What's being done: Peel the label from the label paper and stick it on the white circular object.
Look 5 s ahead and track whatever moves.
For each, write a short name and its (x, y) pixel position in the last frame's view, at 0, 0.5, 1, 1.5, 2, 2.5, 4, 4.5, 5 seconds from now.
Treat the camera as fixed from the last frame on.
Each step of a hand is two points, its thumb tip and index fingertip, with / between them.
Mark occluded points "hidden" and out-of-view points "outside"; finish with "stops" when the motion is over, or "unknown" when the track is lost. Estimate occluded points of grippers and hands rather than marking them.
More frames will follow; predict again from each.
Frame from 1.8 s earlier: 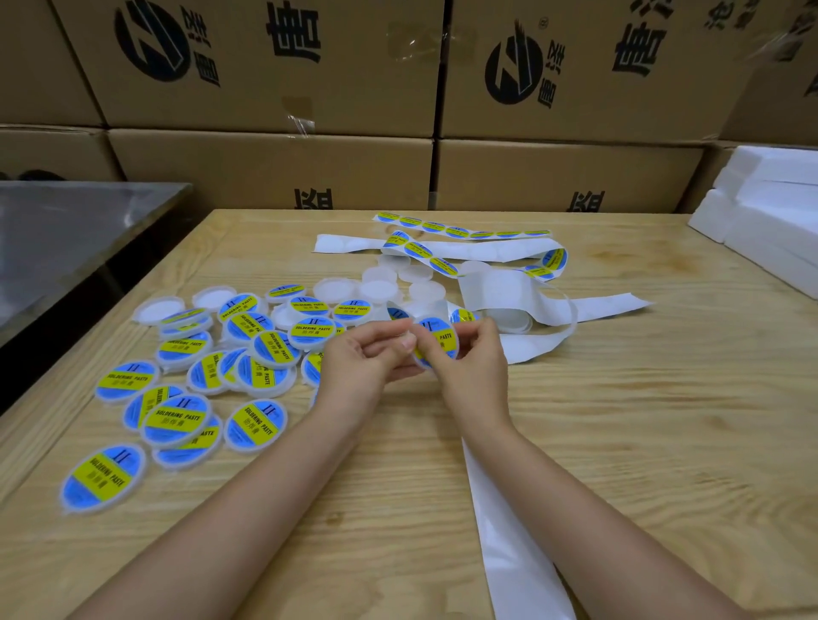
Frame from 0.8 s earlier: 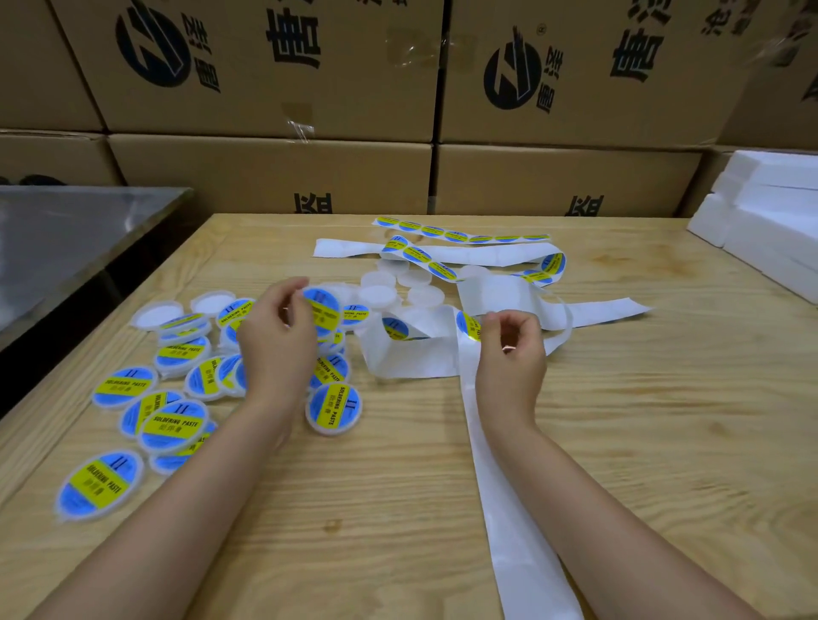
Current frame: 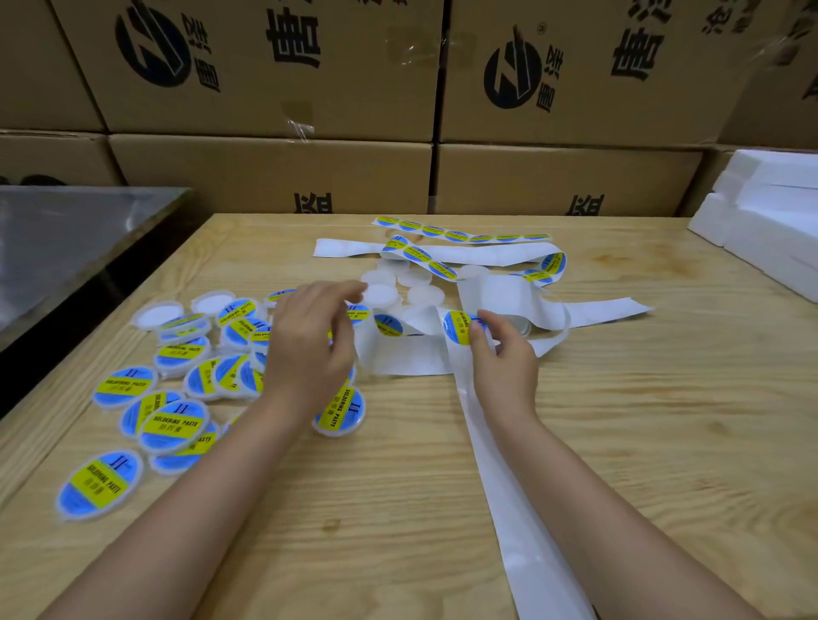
white round plastic lid: hidden hidden hidden hidden hidden hidden (394, 354) (416, 348) (413, 337)
round blue-yellow sticker: (459, 327) (427, 346) (430, 354) (433, 357) (418, 331) (405, 325) (448, 276) (469, 263) (475, 263)
long white label backing strip: (473, 409) (461, 416) (465, 423) (464, 422) (468, 414) (464, 426) stops
left hand: (335, 306)/(358, 286) (417, 346)/(409, 322) (409, 353)/(404, 343) (406, 356)/(406, 353) (401, 336)/(394, 339) (378, 332)/(381, 334) (412, 363)/(382, 325) (398, 349)/(402, 320) (406, 355)/(408, 334)
right hand: (473, 324)/(474, 310) (438, 342)/(430, 305) (445, 326)/(421, 336) (453, 323)/(430, 338) (469, 350)/(488, 313) (434, 330)/(427, 332) (416, 346)/(439, 292) (429, 332)/(462, 284) (432, 334)/(466, 285)

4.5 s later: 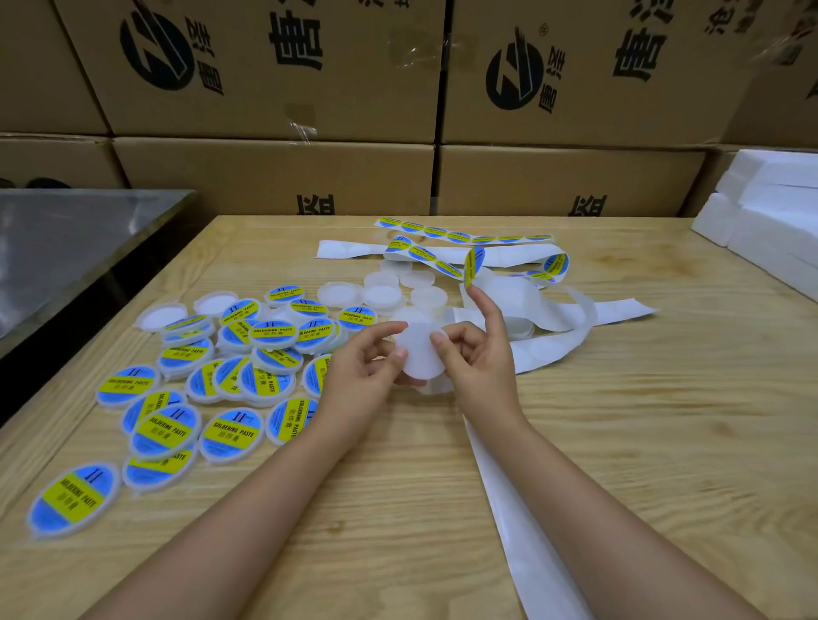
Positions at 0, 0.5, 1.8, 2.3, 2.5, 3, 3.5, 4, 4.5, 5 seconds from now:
white round plastic lid: (419, 349) (416, 339) (415, 347) (416, 349) (415, 349) (416, 345) (436, 358) (411, 345) (385, 350) (341, 353)
round blue-yellow sticker: (473, 265) (479, 265) (415, 345) (416, 348) (415, 348) (416, 343) (436, 358) (411, 345) (385, 350) (341, 353)
long white label backing strip: (478, 441) (478, 441) (478, 441) (478, 441) (478, 441) (478, 441) (478, 441) (478, 441) (478, 441) (474, 408)
left hand: (401, 351)/(405, 322) (410, 357)/(412, 335) (393, 341)/(416, 344) (392, 339)/(415, 345) (393, 340)/(414, 343) (394, 340)/(409, 347) (415, 350)/(429, 350) (387, 332)/(407, 334) (355, 324)/(374, 318) (293, 343)/(304, 321)
right hand: (433, 333)/(465, 285) (435, 335)/(469, 286) (432, 338)/(435, 352) (430, 340)/(433, 349) (429, 340)/(434, 354) (427, 338)/(440, 339) (429, 329)/(458, 351) (423, 342)/(438, 345) (455, 330)/(452, 334) (472, 329)/(510, 313)

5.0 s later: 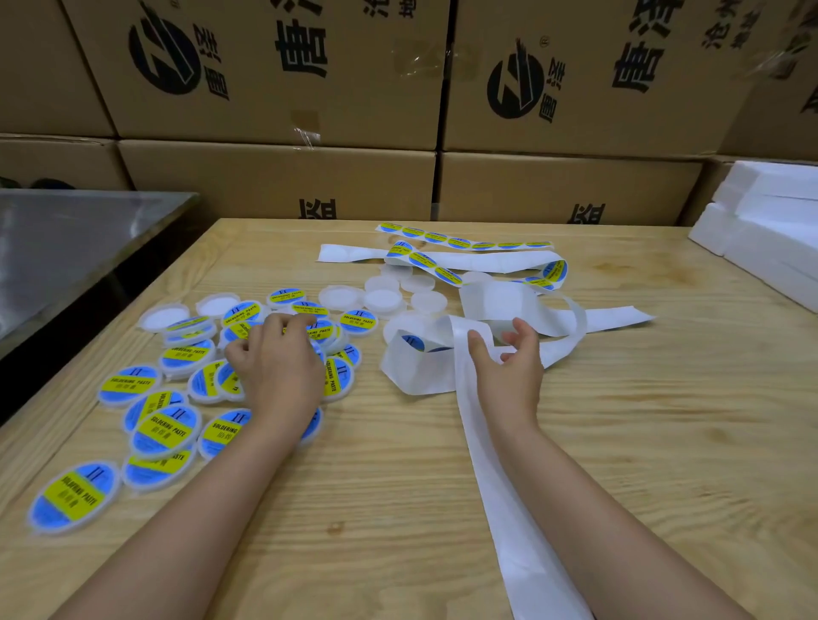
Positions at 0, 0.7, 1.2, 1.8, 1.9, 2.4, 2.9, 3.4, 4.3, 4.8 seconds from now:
white round plastic lid: (340, 355) (277, 357) stops
round blue-yellow sticker: (340, 355) (277, 357) stops
round blue-yellow sticker: hidden (448, 309) (415, 334) (425, 366) (425, 365) (433, 371) (422, 314) (443, 306) (461, 292) (455, 285)
long white label backing strip: (473, 409) (466, 405) (446, 405) (433, 409) (432, 408) (441, 409) (468, 398) (453, 431) stops
left hand: (294, 345)/(305, 323) (402, 326)/(428, 332) (401, 344)/(391, 308) (428, 358)/(422, 343) (426, 358)/(422, 343) (428, 358)/(430, 354) (398, 327)/(406, 317) (408, 330)/(400, 286) (420, 375)/(408, 361) (406, 358)/(411, 308)
right hand: (471, 333)/(509, 318) (472, 364)/(466, 298) (457, 377)/(442, 308) (445, 340)/(439, 339) (445, 339)/(439, 341) (457, 333)/(455, 339) (471, 328)/(493, 292) (465, 322)/(462, 320) (436, 353)/(458, 308) (437, 348)/(457, 300)

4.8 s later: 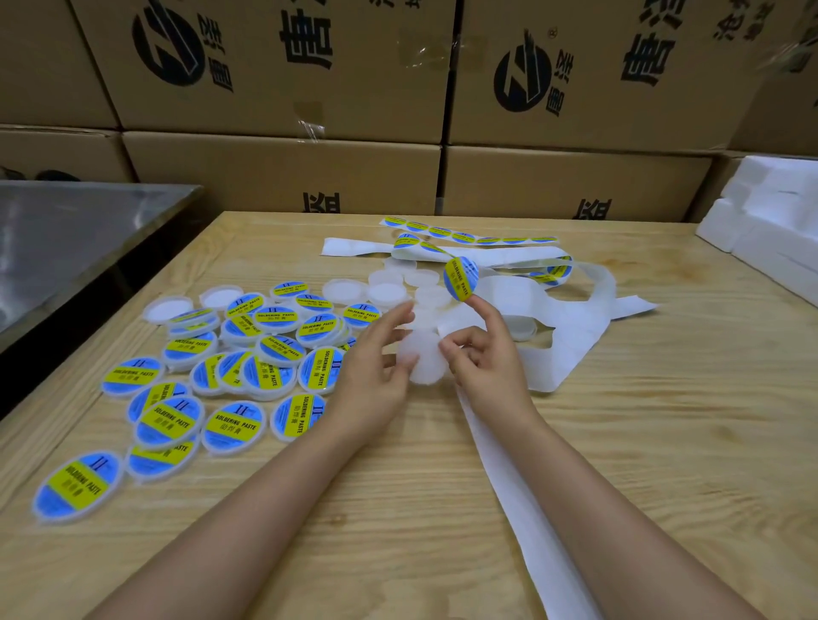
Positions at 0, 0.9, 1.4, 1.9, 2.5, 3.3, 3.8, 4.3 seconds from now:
white round plastic lid: (423, 357) (426, 342) (427, 344) (428, 344) (429, 344) (438, 350) (427, 361) (429, 361)
round blue-yellow sticker: (460, 279) (431, 339) (429, 341) (428, 343) (429, 344) (438, 350) (427, 361) (429, 361)
left hand: (410, 352)/(416, 302) (404, 345)/(413, 338) (406, 348)/(415, 341) (414, 347)/(418, 343) (414, 347)/(412, 346) (428, 356)/(436, 349) (417, 332)/(428, 352) (410, 334)/(437, 350)
right hand: (442, 342)/(462, 294) (448, 325)/(449, 351) (445, 328)/(449, 351) (446, 331)/(448, 352) (441, 336)/(450, 348) (457, 325)/(459, 347) (444, 331)/(450, 356) (435, 334)/(448, 353)

